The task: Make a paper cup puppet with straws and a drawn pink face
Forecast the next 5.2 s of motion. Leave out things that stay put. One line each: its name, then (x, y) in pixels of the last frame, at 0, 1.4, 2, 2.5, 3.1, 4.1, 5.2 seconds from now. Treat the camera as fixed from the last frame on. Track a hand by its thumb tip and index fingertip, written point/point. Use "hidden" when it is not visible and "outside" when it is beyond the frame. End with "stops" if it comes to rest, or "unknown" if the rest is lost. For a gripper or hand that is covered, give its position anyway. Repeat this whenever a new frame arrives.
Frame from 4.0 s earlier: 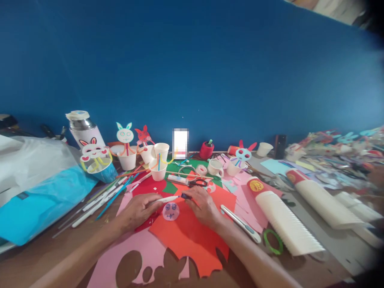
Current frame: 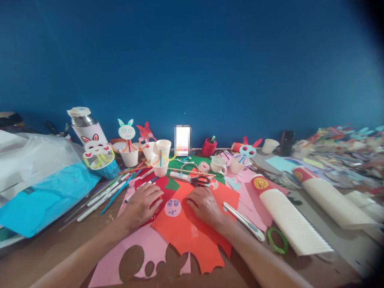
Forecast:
blue straw: (116, 195) (116, 195) (112, 201) (109, 205) hidden hidden hidden
left hand: (160, 198)/(163, 195) (163, 201)/(167, 200) (133, 174)/(137, 175) (126, 182)/(124, 185) (125, 188)/(126, 186) (145, 177)/(143, 180) (147, 185)/(145, 188)

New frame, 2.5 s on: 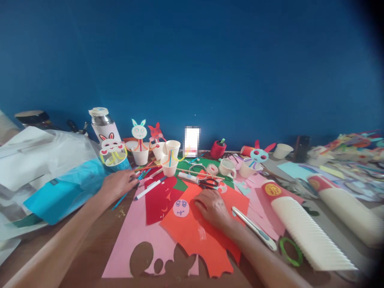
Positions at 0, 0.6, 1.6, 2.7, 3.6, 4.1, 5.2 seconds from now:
white marker with pink tip: hidden hidden hidden (176, 178) (198, 203) (200, 203) (201, 196)
blue straw: (121, 200) hidden hidden hidden (107, 208) stops
left hand: (137, 180)/(135, 182) (136, 185)/(137, 183) (154, 175)/(152, 179) (158, 183)/(156, 186) (185, 207)/(183, 214) (183, 206)/(178, 214) (177, 208)/(176, 202)
right hand: (197, 200)/(195, 202) (197, 201)/(194, 202) (197, 201)/(195, 202) (192, 204)/(189, 203) (192, 205)/(187, 205) (193, 203)/(189, 205) (192, 197)/(193, 200)

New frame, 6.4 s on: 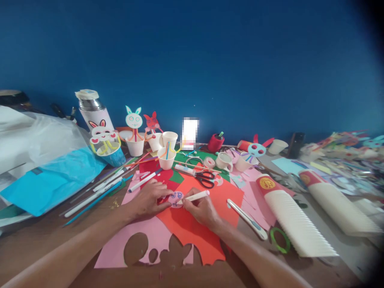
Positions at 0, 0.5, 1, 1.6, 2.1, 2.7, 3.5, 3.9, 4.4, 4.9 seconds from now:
white marker with pink tip: (194, 198) (192, 199) (193, 199) (207, 183) (201, 190) (196, 195) (198, 196) (169, 179) (150, 170) (145, 167)
left hand: (173, 202)/(175, 196) (173, 202)/(175, 197) (173, 201)/(174, 197) (162, 193)/(170, 188) (171, 190)/(172, 194) (175, 196)/(182, 196) (178, 197)/(183, 201) (157, 179)/(161, 178) (139, 173)/(140, 175) (134, 172)/(135, 173)
right hand: (184, 200)/(186, 203) (183, 201)/(185, 204) (183, 201)/(185, 204) (199, 182)/(199, 184) (202, 186)/(195, 190) (192, 195)/(191, 197) (191, 194)/(186, 196) (193, 190)/(189, 185) (199, 182)/(197, 183) (216, 159)/(213, 161)

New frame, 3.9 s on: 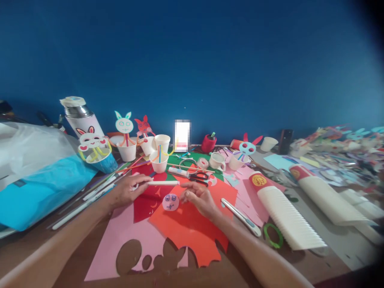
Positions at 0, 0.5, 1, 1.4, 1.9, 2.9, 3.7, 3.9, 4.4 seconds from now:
white marker with pink tip: (160, 183) (142, 174) (136, 172) stops
white marker with green tip: (213, 135) (213, 135) (213, 135) (213, 135) (214, 130) (178, 187) (170, 197) (177, 186) (184, 195)
green marker cap: (214, 134) (214, 134) (214, 134) (217, 130) (221, 125) (193, 183) (161, 196) (162, 193) (165, 200)
left hand: (149, 184)/(154, 182) (132, 178)/(133, 180) (127, 177)/(128, 179) (137, 174)/(139, 174) (150, 182)/(153, 183) (166, 194)/(166, 193) (163, 197)/(165, 198) (165, 194)/(166, 200) (167, 201)/(165, 209)
right hand: (184, 192)/(181, 187) (192, 184)/(190, 185) (208, 160)/(205, 161) (213, 135)/(218, 131) (219, 128)/(219, 126) (176, 189)/(173, 187) (173, 200)/(169, 188) (180, 192)/(174, 185) (179, 193)/(176, 194)

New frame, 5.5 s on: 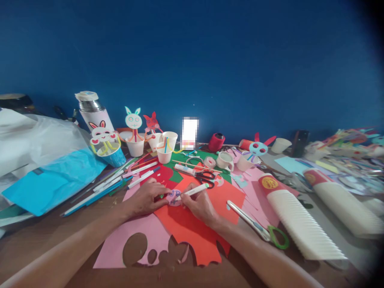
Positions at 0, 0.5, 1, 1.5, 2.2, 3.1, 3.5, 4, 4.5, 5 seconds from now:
white marker with green tip: (196, 190) (193, 194) (191, 196) (191, 196) (197, 188) (205, 180) stops
left hand: (170, 200)/(173, 195) (170, 200)/(173, 198) (170, 199)/(172, 197) (170, 200)/(172, 198) (169, 199)/(173, 196) (169, 199)/(172, 196) (167, 197)/(171, 199) (160, 195)/(165, 203) (162, 195)/(166, 203) (163, 194)/(169, 193)
right hand: (181, 195)/(184, 198) (180, 198)/(183, 201) (180, 200)/(182, 203) (179, 200)/(182, 202) (184, 190)/(187, 194) (196, 179)/(196, 182) (194, 179)/(195, 183) (195, 180)/(196, 182) (195, 179)/(196, 182) (197, 178)/(196, 185)

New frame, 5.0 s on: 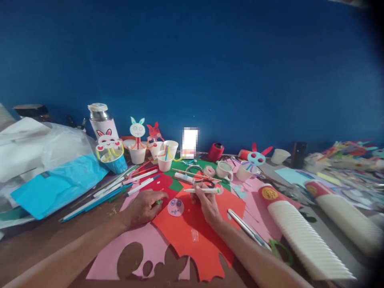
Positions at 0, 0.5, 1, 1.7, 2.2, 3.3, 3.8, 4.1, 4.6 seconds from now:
white marker with green tip: (203, 190) (203, 190) (204, 191) (204, 199) (199, 202) (199, 193) (196, 196) stops
green marker cap: (159, 202) (157, 195) (160, 196) (162, 197) (162, 195) (177, 185) (177, 188) stops
left hand: (162, 201)/(168, 200) (156, 197)/(160, 198) (160, 198)/(164, 198) (163, 199)/(160, 201) (162, 197)/(162, 199) (174, 184)/(179, 186) (178, 188)/(181, 193) (179, 191)/(183, 195) (179, 189)/(182, 191)
right hand: (196, 186)/(195, 193) (196, 185)/(194, 192) (197, 186)/(195, 194) (196, 194)/(193, 198) (190, 200)/(187, 196) (196, 191)/(193, 193) (191, 194)/(190, 195) stops

